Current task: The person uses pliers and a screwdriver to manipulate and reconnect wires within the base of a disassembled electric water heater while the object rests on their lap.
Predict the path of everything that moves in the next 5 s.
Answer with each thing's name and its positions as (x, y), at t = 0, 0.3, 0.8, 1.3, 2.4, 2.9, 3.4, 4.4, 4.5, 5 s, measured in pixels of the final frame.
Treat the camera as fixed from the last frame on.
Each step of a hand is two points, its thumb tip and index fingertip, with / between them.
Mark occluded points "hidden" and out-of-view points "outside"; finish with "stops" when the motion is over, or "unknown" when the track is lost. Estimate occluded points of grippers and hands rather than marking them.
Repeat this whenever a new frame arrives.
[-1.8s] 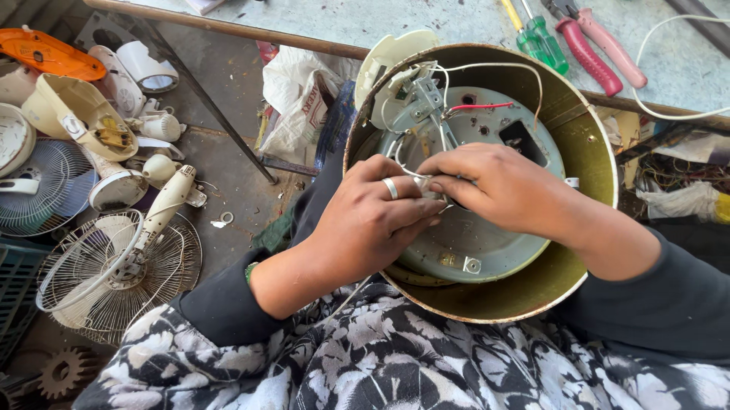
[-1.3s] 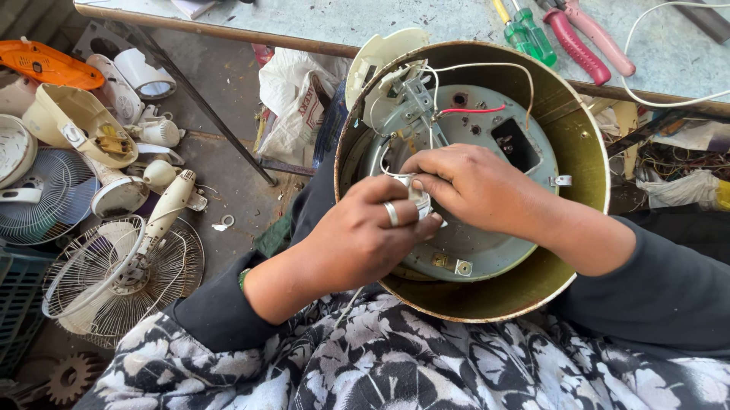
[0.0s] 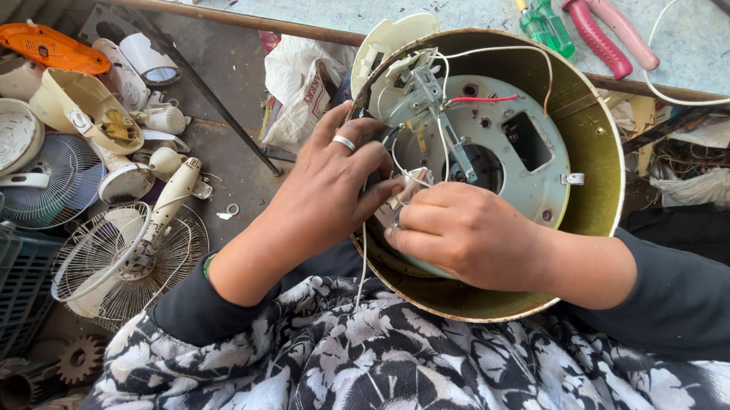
small silver metal plate with white wires: (404, 196) (401, 198) (398, 198) (399, 195) (412, 195) (415, 194) (414, 191) (416, 184) stops
left hand: (397, 186)/(382, 169) (400, 185)/(386, 171) (392, 172)/(384, 167) (387, 170)/(382, 168) (396, 192)/(393, 172) (387, 221)/(399, 198) (388, 215)/(386, 206) (277, 121)/(265, 125) (265, 125)/(249, 132) (406, 219)/(408, 191)
right hand: (418, 252)/(398, 237) (416, 229)/(410, 215) (415, 211)/(413, 202) (416, 193)/(410, 189) (451, 235)/(434, 228) (448, 234)/(434, 223) (443, 234)/(433, 219) (449, 224)/(433, 211) (449, 223)/(432, 210) (442, 219)/(429, 201)

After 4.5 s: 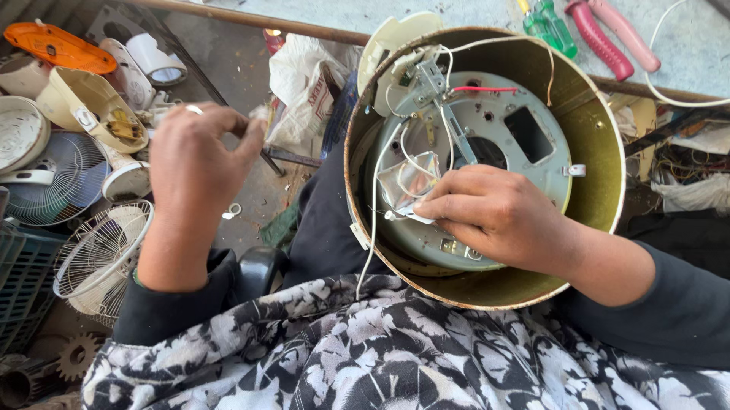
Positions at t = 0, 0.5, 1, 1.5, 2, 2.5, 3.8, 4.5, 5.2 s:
small silver metal plate with white wires: (408, 186) (410, 188) (411, 185) (407, 188) (408, 190) (433, 200) (427, 194) (437, 195) (426, 189)
left hand: (261, 126)/(245, 132) (396, 220)/(398, 192) (388, 213)/(400, 196) (387, 210)/(394, 194) (393, 213)/(399, 178) (441, 224)/(424, 187) (440, 193)/(418, 186) (446, 227)/(440, 219) (452, 229)/(433, 223)
right hand: (441, 224)/(423, 211) (434, 220)/(421, 202) (424, 199)/(432, 190) (412, 203)/(421, 195) (417, 205)/(420, 196) (453, 214)/(439, 200) (464, 200)/(449, 188) (436, 164)/(434, 141) (433, 197)/(422, 180)

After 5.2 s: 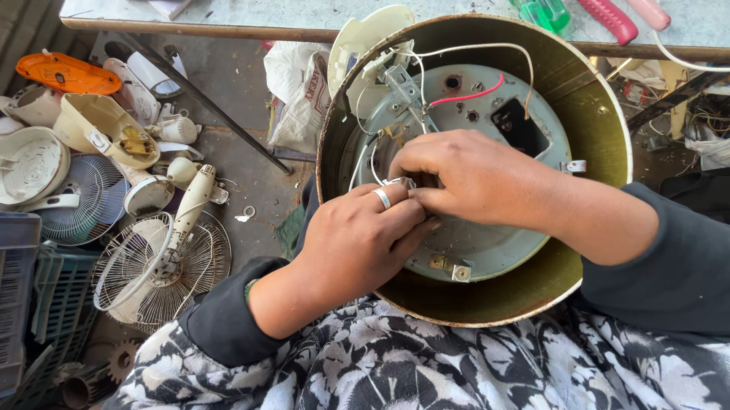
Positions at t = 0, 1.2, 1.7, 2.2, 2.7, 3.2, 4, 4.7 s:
round olive-green heater base: (473, 170) (473, 170) (473, 170) (465, 167) (460, 167) (452, 163) (445, 171) (453, 164)
small silver metal plate with white wires: (404, 187) (386, 208) (389, 185) (390, 187) (383, 188) (376, 192) (370, 197) (369, 198)
left hand: (432, 227)/(412, 222) (392, 273)/(423, 243) (397, 209)/(393, 196) (393, 212)/(391, 196) (369, 218)/(369, 196) (357, 214)/(355, 201) (361, 217)/(357, 202) (357, 192)/(351, 162)
right hand: (413, 194)/(401, 176) (395, 198)/(398, 180) (406, 178)/(393, 150) (412, 219)/(408, 185) (424, 162)/(418, 135) (393, 208)/(383, 181) (386, 217)/(386, 202) (390, 243)/(373, 238)

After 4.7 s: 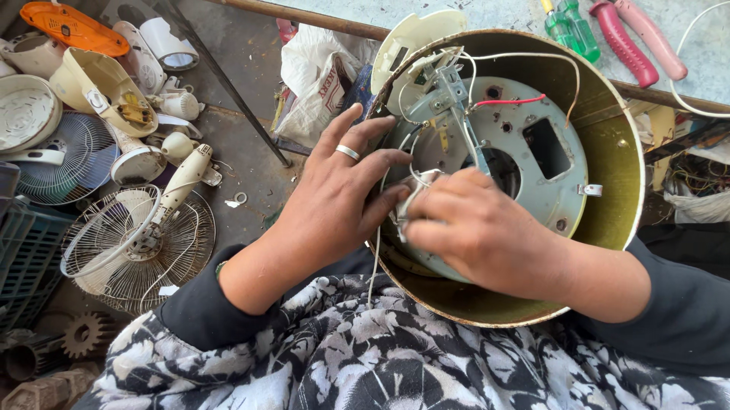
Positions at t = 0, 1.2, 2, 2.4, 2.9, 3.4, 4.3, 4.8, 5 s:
round olive-green heater base: (503, 178) (496, 175) (494, 177) (493, 178) (498, 181) (510, 177) (506, 186) (490, 193) (489, 189)
left hand: (403, 191)/(404, 159) (397, 200)/(392, 176) (401, 194)/(393, 176) (400, 195)/(393, 176) (404, 205)/(394, 181) (410, 209)/(428, 165) (437, 248)/(422, 164) (419, 222)/(417, 191) (419, 221)/(419, 182)
right hand: (428, 246)/(414, 239) (417, 209)/(414, 188) (454, 242)/(429, 233) (424, 256)/(411, 226) (426, 213)/(431, 205) (439, 202)/(440, 180) (467, 229)/(470, 224) (596, 71)/(600, 59) (621, 43)/(639, 26)

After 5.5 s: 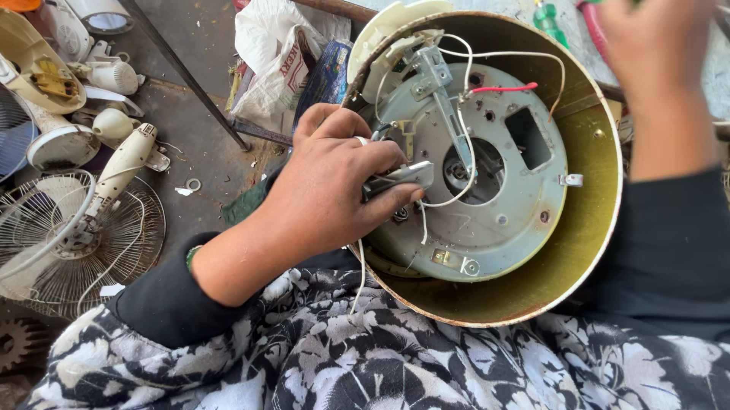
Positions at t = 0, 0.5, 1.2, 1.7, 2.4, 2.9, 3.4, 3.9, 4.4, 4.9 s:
round olive-green heater base: (481, 169) (476, 163) (466, 160) (466, 158) (467, 154) (469, 151) (468, 148) (466, 157) (452, 149) (461, 152)
small silver metal plate with white wires: (404, 179) (404, 171) (411, 171) (410, 170) (418, 174) (420, 173) (423, 177) (420, 172) (417, 168) (423, 169)
green-handled screwdriver: (622, 6) (577, 161) (491, 148) (479, 145) (460, 177) (497, 157) (499, 162) (501, 167) (530, 203) (529, 214)
left hand: (417, 196)/(391, 174) (423, 185)/(397, 172) (427, 182)/(406, 168) (428, 182)/(406, 167) (428, 187)/(408, 175) (430, 183)/(404, 175) (432, 192)/(412, 181) (426, 183)/(406, 174) stops
right hand: (630, 5)/outside (659, 103)/(627, 116) (638, 85)/(605, 127) (663, 52)/(622, 118) (652, 117)/(650, 145) (663, 63)/(654, 98) unknown

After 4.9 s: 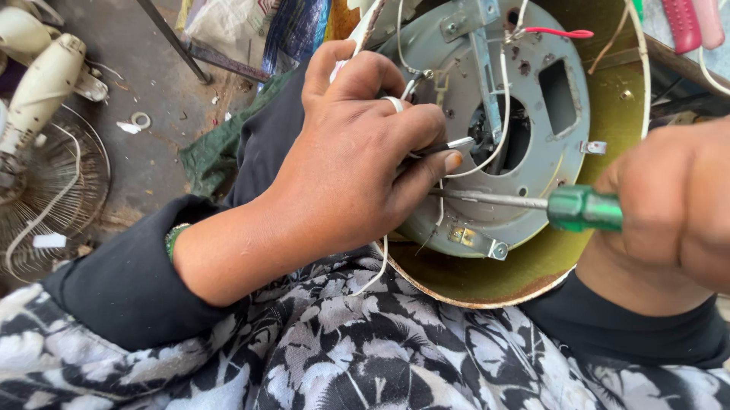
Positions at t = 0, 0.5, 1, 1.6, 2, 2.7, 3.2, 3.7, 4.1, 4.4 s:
round olive-green heater base: (497, 130) (502, 132) (508, 128) (521, 139) (515, 134) (508, 134) (541, 98) (525, 99) (526, 110) (523, 113)
small silver metal plate with white wires: (447, 148) (453, 150) (460, 151) (469, 146) (462, 146) (439, 157) (456, 133) (465, 168) (440, 153) (430, 159)
green-handled screwdriver: (561, 207) (574, 215) (565, 220) (554, 219) (554, 216) outside outside outside stops
left hand: (455, 162)/(427, 148) (456, 161)/(433, 145) (460, 162)/(434, 150) (471, 158)/(440, 149) (463, 156)/(431, 149) (431, 144)/(452, 109) (418, 173)/(434, 130) (430, 228)/(465, 198) (416, 152)/(422, 124) (406, 146)/(406, 126)
right hand: outside (622, 227)/(601, 190) (574, 262)/(595, 216) (568, 245)/(600, 201) (563, 239)/(579, 243) (695, 41)/(712, 36) (612, 25)/outside (479, 203)/(463, 166) (439, 204)/(450, 170) (447, 171)/(451, 144)

